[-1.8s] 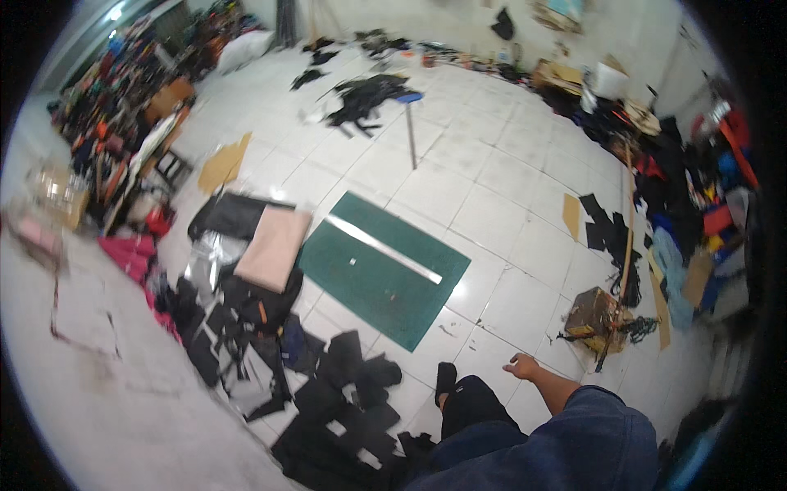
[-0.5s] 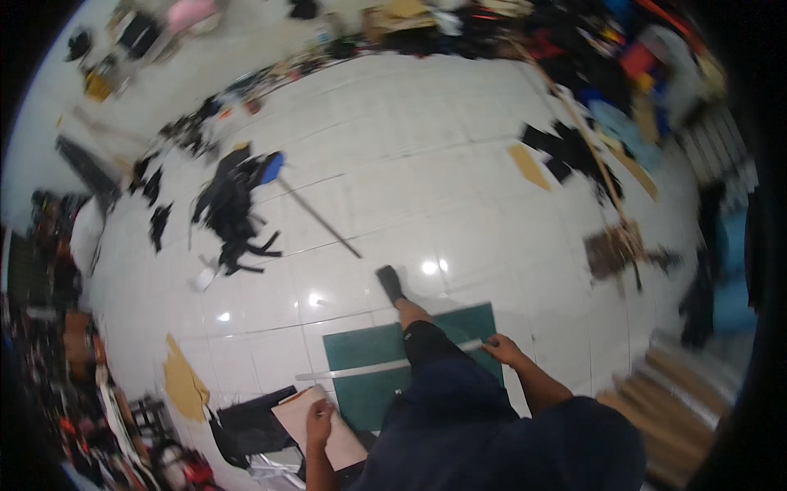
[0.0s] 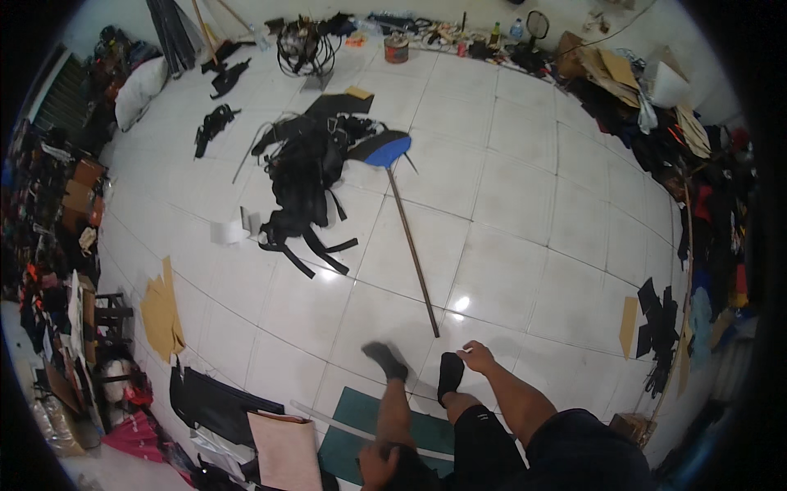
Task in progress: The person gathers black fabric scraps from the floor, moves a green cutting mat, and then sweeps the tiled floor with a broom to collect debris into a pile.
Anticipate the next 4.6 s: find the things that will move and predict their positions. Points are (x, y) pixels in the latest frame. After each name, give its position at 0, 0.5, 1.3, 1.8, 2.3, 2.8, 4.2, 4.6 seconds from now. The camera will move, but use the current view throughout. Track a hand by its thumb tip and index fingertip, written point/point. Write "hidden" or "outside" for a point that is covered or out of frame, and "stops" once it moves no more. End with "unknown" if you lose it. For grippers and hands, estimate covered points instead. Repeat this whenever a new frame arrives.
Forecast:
blue broom with wooden handle: (401, 211) (402, 204) (475, 121) (452, 51) outside outside (315, 5) (309, 23)
orange snack wrapper: (355, 41) (355, 41) (355, 41) (355, 41) (355, 41) (355, 41) (373, 66) (369, 96)
left hand: (397, 451)/(386, 444) (363, 395)/(355, 392) (273, 309)/(270, 310) (277, 271)/(277, 279) (215, 101)/(215, 112) (261, 67)/(258, 82) (290, 34)/(286, 44) (293, 30)/(291, 40)
right hand: (458, 353)/(466, 350) (422, 285)/(434, 274) (515, 278)/(522, 292) (509, 145)/(516, 150) (424, 37)/(429, 36) (373, 14)/(375, 14) (314, 44)/(326, 43) (276, 79)/(293, 75)

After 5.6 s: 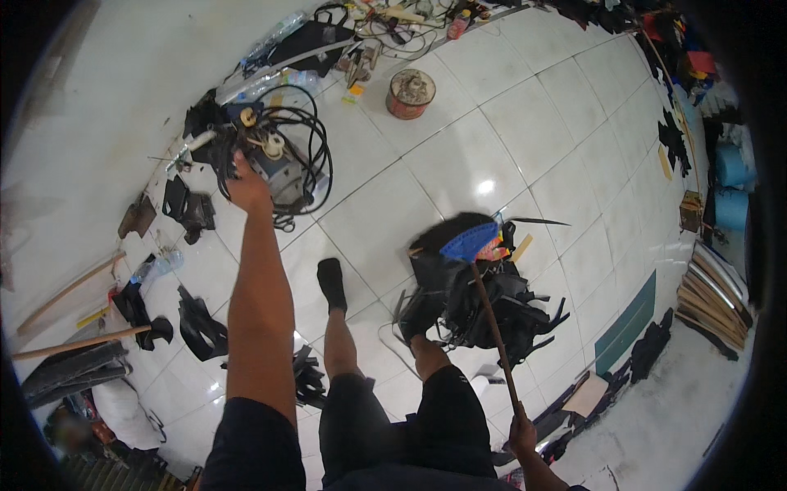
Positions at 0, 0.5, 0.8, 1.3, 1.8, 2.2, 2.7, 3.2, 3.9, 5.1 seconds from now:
blue broom with wooden handle: (484, 298) (410, 228) (440, 313) (406, 294) (420, 304) (444, 294) (473, 306) (498, 98) (514, 326) (563, 45)
fabric cutting machine with coiled black cable: (271, 153) (258, 133) (259, 134) (256, 133) (256, 133) (256, 133) (256, 133) (256, 133) (256, 133) hidden
orange snack wrapper: (493, 248) (481, 214) (481, 214) (481, 214) (481, 214) (481, 214) (481, 214) (481, 214) (458, 288) hidden
left hand: (241, 155)/(239, 180) (221, 116)/(226, 143) (227, 125)/(227, 146) (242, 395)/(237, 392) (151, 378)/(155, 373) (177, 385)/(181, 385) (136, 329)/(140, 326) (156, 329)/(161, 327) (240, 98)/(239, 107) outside
right hand: (517, 420)/(523, 404) (445, 360)/(454, 337) (458, 432)/(468, 415) (450, 428)/(457, 410) (434, 435)/(447, 419) (416, 414)/(431, 399) (431, 401)/(444, 386) (493, 174)/(498, 157) (483, 419)/(493, 399) (556, 89)/(555, 89)

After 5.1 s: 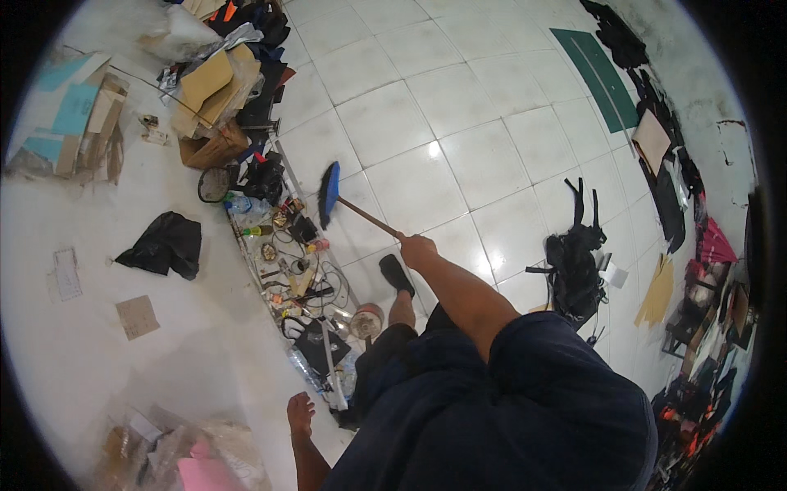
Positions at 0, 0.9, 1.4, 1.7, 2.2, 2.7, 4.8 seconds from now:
blue broom with wooden handle: (359, 211) (432, 132) (377, 118) (523, 150) (341, 64) (426, 49) outside
left hand: (303, 395)/(306, 395) (267, 244)/(268, 249) (273, 228)/(269, 236) (272, 252)/(272, 263) (252, 145)/(254, 152) (197, 128)/(196, 129) outside
right hand: (411, 248)/(407, 238) (500, 211)/(496, 197) (412, 144)/(413, 145) (590, 206)/(582, 190) (411, 84)/(412, 88) (478, 58)/(478, 60) outside

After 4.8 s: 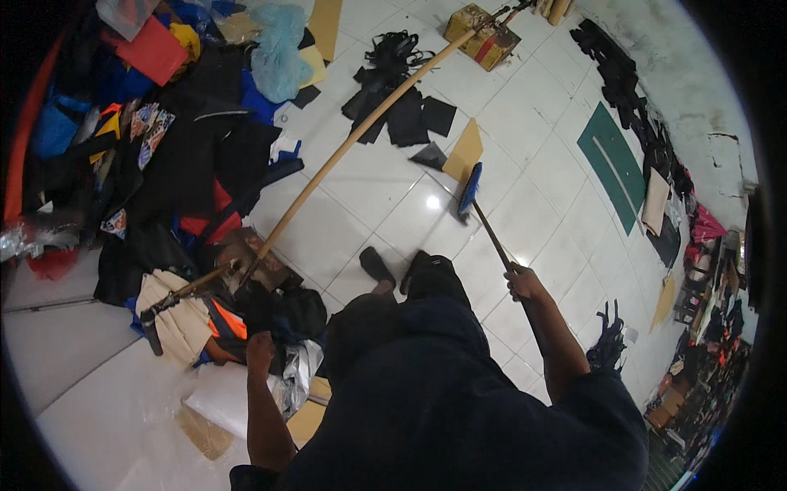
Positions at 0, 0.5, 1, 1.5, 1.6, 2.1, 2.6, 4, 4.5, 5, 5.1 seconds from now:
blue broom with wooden handle: (484, 223) (402, 138) (485, 159) (596, 257) (591, 255) (380, 227) (429, 279) (411, 37) (438, 14) (423, 128) (403, 136)
bunch of flat black fabric pieces: (406, 115) (406, 115) (464, 134) (581, 243) (581, 254) (597, 292) stops
tan cardboard template: (464, 152) (464, 152) (464, 152) (604, 216) (598, 221) (617, 261) stops
tangle of black fabric strips: (393, 59) (393, 59) (393, 59) (393, 59) (393, 59) (393, 59) (393, 59) (407, 59) (442, 100) stops
dark gray square scrap: (429, 156) (429, 156) (461, 179) (548, 299) (549, 332) stops
left hand: (269, 335)/(271, 335) (275, 318)/(273, 318) (307, 211)/(307, 220) (315, 247)/(311, 257) (302, 266)/(300, 274) (275, 333)/(275, 336) (263, 362)/(264, 362) (286, 252)/(286, 258) (262, 179)/(264, 187) (251, 217)/(250, 226) (253, 210)/(254, 220)
right hand: (506, 275)/(505, 266) (427, 170)/(422, 169) (514, 204)/(508, 205) (580, 278)/(579, 282) (580, 280)/(579, 281) (431, 295)/(425, 285) (450, 329)/(448, 321) (413, 51)/(413, 55) (468, 57)/(468, 61) (467, 191)/(464, 188) (440, 183)/(436, 181)

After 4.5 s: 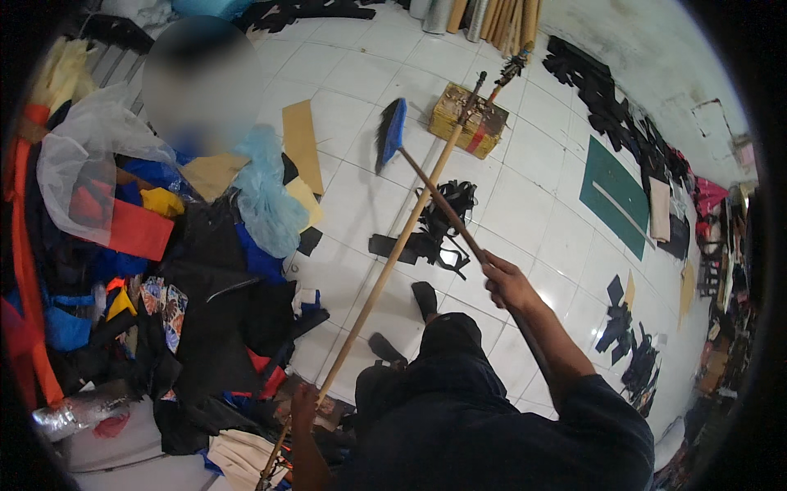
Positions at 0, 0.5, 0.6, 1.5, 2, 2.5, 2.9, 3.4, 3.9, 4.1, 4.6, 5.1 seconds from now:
blue broom with wooden handle: (435, 195) (447, 334) (428, 334) (603, 296) (524, 294) (539, 335) (499, 371) (503, 384) (577, 351) (549, 295) (404, 105) (408, 108)
tangle of black fabric strips: (443, 221) (443, 221) (443, 221) (577, 280) (625, 333) stops
left hand: (311, 391)/(314, 394) (308, 409)/(308, 412) (310, 408)/(312, 411) (399, 360)/(393, 364) (393, 385)/(389, 385) (300, 405)/(299, 407) (332, 420)/(330, 422) (359, 435)/(354, 434) (335, 429)/(335, 431) (328, 380)/(327, 382) (329, 334)/(330, 341) (385, 358)/(388, 365)
right hand: (484, 270)/(480, 256) (495, 389)/(491, 376) (470, 372)/(465, 362) (602, 315)/(600, 314) (544, 361)/(539, 351) (525, 357)/(526, 354) (490, 408)/(492, 397) (492, 423)/(492, 418) (559, 399)/(567, 389) (542, 372)/(545, 358) (416, 152)/(414, 151) (425, 143)/(425, 141)

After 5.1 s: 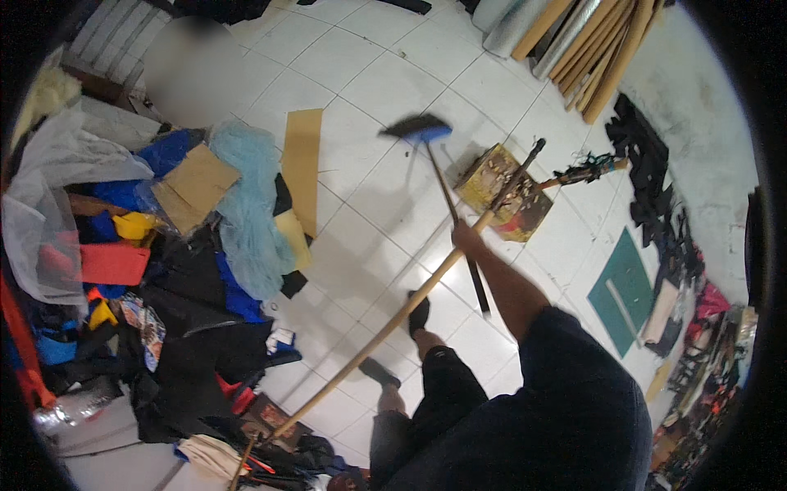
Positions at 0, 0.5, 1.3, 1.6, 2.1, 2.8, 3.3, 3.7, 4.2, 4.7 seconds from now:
blue broom with wooden handle: (441, 184) (397, 174) (476, 327) (486, 396) (430, 343) (525, 370) (477, 288) (569, 393) (558, 328) (594, 405)
left hand: (341, 460)/(342, 462) (337, 457)/(338, 455) (285, 450)/(288, 451) (278, 435)/(281, 436) (315, 470)/(312, 470) (401, 473)/(396, 477) outside (396, 475)/(393, 475) (379, 482)/(374, 480) (467, 465)/(460, 466)
right hand: (447, 237)/(448, 233) (424, 223)/(428, 214) (499, 444)/(511, 431) (501, 477)/(510, 466) (470, 372)/(462, 360) (560, 429)/(560, 429) (495, 339)/(494, 323) (563, 446)/(568, 436) (554, 381)/(557, 368) (596, 447)/(598, 439)

